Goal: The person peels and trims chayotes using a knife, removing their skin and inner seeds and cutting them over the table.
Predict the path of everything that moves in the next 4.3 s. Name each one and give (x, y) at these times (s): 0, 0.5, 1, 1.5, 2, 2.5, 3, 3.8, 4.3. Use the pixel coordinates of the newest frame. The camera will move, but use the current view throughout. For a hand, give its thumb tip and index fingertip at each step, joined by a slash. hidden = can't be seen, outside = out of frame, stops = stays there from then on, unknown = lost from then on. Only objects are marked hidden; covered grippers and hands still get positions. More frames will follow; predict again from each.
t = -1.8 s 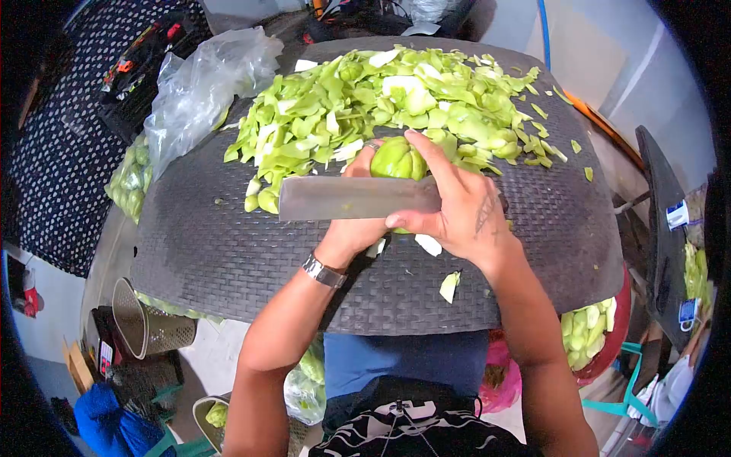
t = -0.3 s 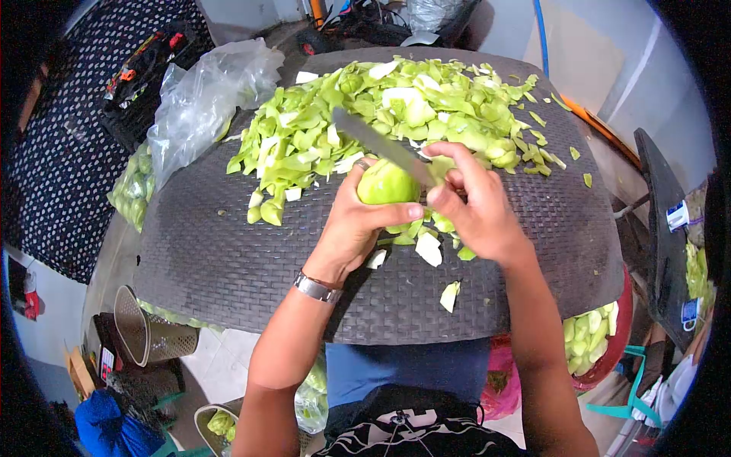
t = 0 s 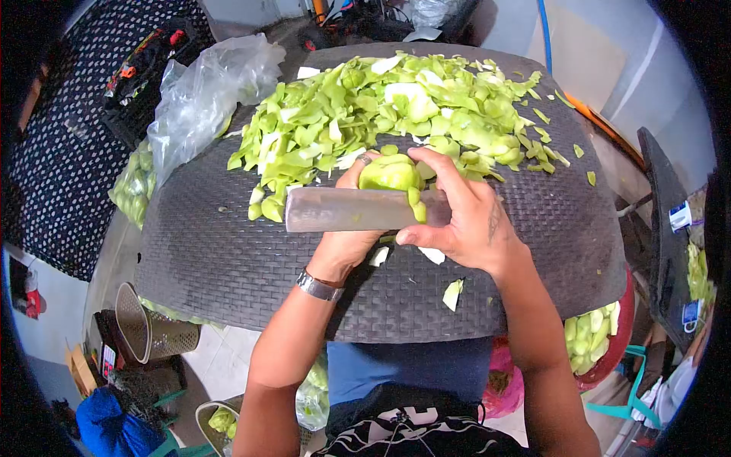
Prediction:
green chayote: (391, 179) (397, 198) (410, 195) (385, 190) (388, 189) (411, 213) (362, 184) (363, 175) (380, 180)
broad-bladed steel knife: (386, 210) (379, 187) (434, 142) (409, 148) (371, 222) (398, 148) (446, 143) (434, 148) (436, 143)
left hand: (411, 194)/(395, 155) (419, 222)/(405, 174) (439, 223)/(405, 164) (356, 148)/(403, 165) (362, 161)/(405, 166) (390, 163)/(417, 178) (331, 143)/(377, 163) (335, 146)/(379, 164) (360, 156)/(390, 157)
right hand: (396, 243)/(420, 152) (405, 216)/(420, 174) (456, 153)/(474, 156) (437, 166)/(452, 148) (374, 249)/(405, 161) (414, 181)/(437, 161) (470, 159)/(487, 154) (464, 153)/(470, 154) (432, 177)/(453, 164)

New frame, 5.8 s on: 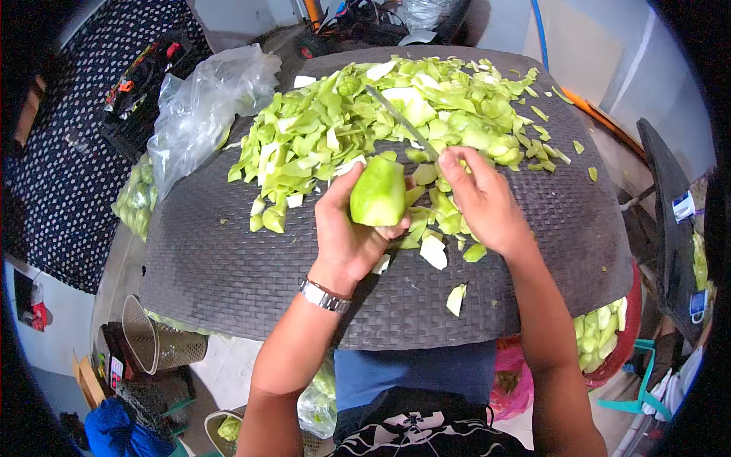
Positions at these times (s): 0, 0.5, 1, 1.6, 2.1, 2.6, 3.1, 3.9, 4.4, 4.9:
green chayote: (378, 192) (392, 184) (391, 191) (397, 188) (381, 188) (380, 205) (378, 200) (379, 199) (379, 193) (386, 197)
broad-bladed steel knife: (420, 139) (379, 209) (376, 223) (383, 205) (427, 142) (389, 188) (373, 232) (370, 232) (378, 223) (384, 208)
left hand: (355, 158)/(393, 163) (360, 171)/(394, 169) (364, 171)/(405, 170) (361, 171)/(382, 171) (350, 164)/(385, 163) (354, 170)/(392, 170) (355, 175)/(393, 173) (353, 177)/(394, 174) (347, 174)/(390, 172) (341, 184)/(378, 175)
right hand: (434, 165)/(443, 156) (387, 241)/(405, 157) (382, 252)/(402, 157) (391, 237)/(415, 150) (444, 164)/(470, 157) (405, 207)/(432, 168) (376, 261)/(394, 171) (374, 263)/(396, 169) (386, 258)/(406, 166) (393, 250)/(410, 159)

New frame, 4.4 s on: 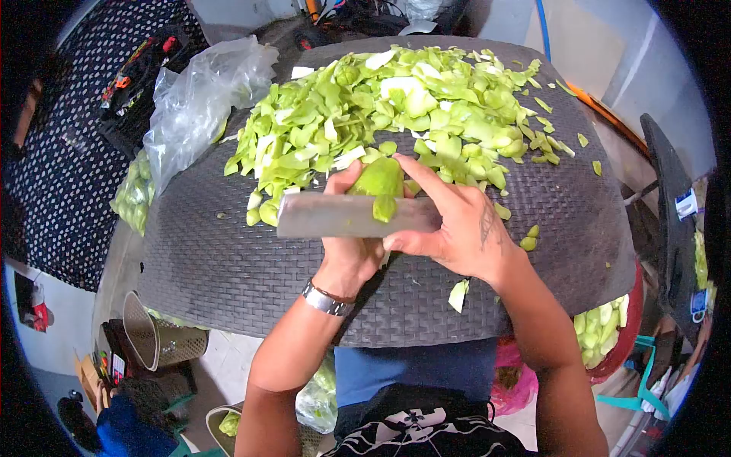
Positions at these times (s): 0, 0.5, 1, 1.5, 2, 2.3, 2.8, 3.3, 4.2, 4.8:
green chayote: (378, 185) (386, 190) (383, 200) (379, 191) (389, 206) (382, 193) (376, 191) (374, 196) (372, 189) (379, 196)
broad-bladed steel knife: (377, 217) (383, 201) (426, 144) (370, 227) (411, 152) (423, 136) (370, 231) (416, 154) (376, 223) (436, 137)
left hand: (345, 166)/(390, 163) (338, 176)/(377, 166) (356, 158)/(396, 165) (354, 165)/(391, 162) (360, 169)/(399, 169) (350, 162)/(387, 160) (349, 166)/(385, 163) (350, 160)/(390, 166) (335, 170)/(377, 160) (353, 161)/(399, 162)
right hand: (386, 253)/(407, 157) (393, 245)/(411, 150) (433, 170)/(462, 143) (383, 256)/(412, 157) (426, 181)/(456, 151) (440, 165)/(465, 162) (381, 260)/(412, 172) (426, 182)/(457, 150) (386, 247)/(417, 173) (449, 159)/(482, 159)

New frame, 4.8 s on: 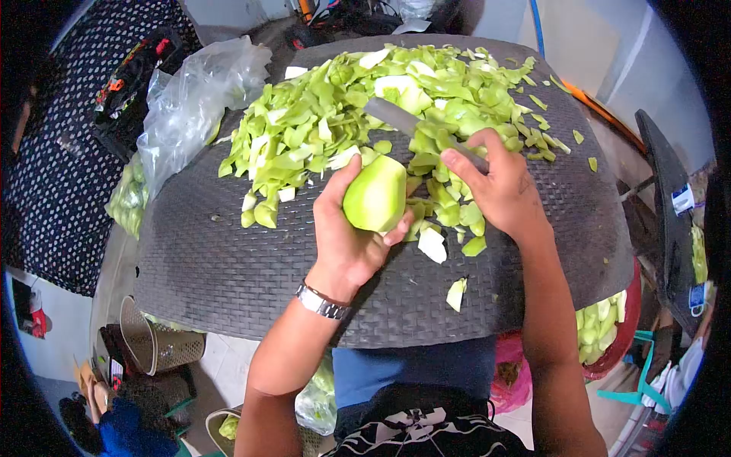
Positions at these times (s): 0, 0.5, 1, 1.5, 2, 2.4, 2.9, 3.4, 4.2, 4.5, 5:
green chayote: (375, 195) (394, 202) (400, 212) (374, 189) (390, 200) (414, 217) (370, 174) (371, 187) (377, 192) (379, 185) (379, 182)
broad-bladed steel knife: (432, 135) (444, 151) (444, 152) (434, 158) (440, 156) (433, 158) (423, 140) (374, 224) (372, 224) (376, 214) (384, 214)
left hand: (348, 161)/(395, 161) (382, 173)/(414, 176) (403, 188)/(425, 174) (372, 172)/(349, 127) (399, 185)/(362, 142) (425, 212)/(409, 146) (339, 148)/(373, 147) (346, 153)/(392, 154) (358, 160)/(398, 162) (355, 158)/(392, 156) (345, 162)/(378, 165)
right hand: (445, 157)/(478, 157) (458, 141)/(491, 171) (468, 140)/(488, 177) (477, 148)/(487, 150) (479, 150)/(491, 148) (474, 152)/(485, 151) (442, 163)/(468, 168) (378, 255)/(399, 167) (385, 251)/(385, 161) (389, 245)/(393, 150) (400, 243)/(399, 151)

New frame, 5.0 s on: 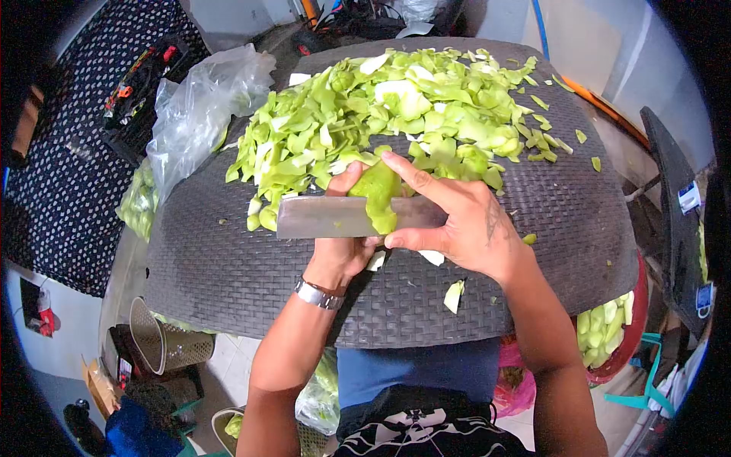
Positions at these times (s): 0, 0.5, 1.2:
left hand: (341, 167)/(374, 170) (356, 165)/(385, 163) (337, 177)/(367, 168)

